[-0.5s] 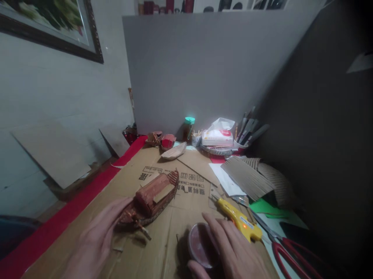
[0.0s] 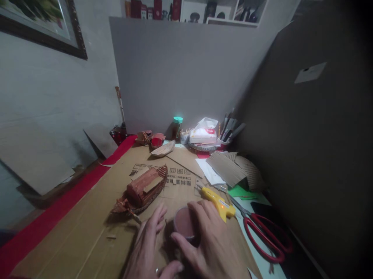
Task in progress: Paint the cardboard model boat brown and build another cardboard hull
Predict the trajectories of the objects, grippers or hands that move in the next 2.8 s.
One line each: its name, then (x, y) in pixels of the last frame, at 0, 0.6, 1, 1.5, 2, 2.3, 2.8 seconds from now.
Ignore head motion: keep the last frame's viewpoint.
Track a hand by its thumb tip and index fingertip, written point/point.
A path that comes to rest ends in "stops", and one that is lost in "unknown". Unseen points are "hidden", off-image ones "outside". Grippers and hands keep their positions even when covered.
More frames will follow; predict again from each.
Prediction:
small cup of brown paint: (185, 226) (185, 230) (185, 231) (189, 230) (183, 229) (181, 234) (185, 228)
left hand: (171, 254)/(165, 208) (176, 241)/(172, 206) (180, 235)/(175, 210) (182, 245)/(176, 208) (180, 241)/(173, 204) (179, 240)/(172, 203) (180, 240)/(169, 203)
right hand: (178, 232)/(188, 213) (177, 236)/(188, 226) (181, 239)/(188, 232) (190, 251)/(183, 212) (202, 236)/(177, 236) (188, 239)/(177, 238) (196, 239)/(189, 229)

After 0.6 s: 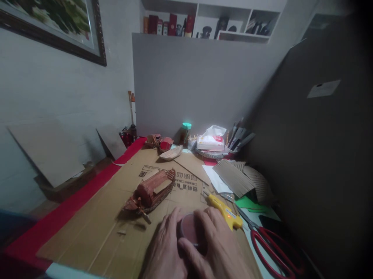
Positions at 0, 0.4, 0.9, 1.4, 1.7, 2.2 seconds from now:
left hand: (181, 244)/(178, 210) (186, 239)/(181, 213) (187, 248)/(182, 211) (185, 245)/(180, 207) stops
right hand: (184, 238)/(195, 230) (187, 241)/(194, 236) (196, 254)/(190, 215) (209, 241)/(185, 238) (196, 242)/(185, 239) (203, 243)/(196, 233)

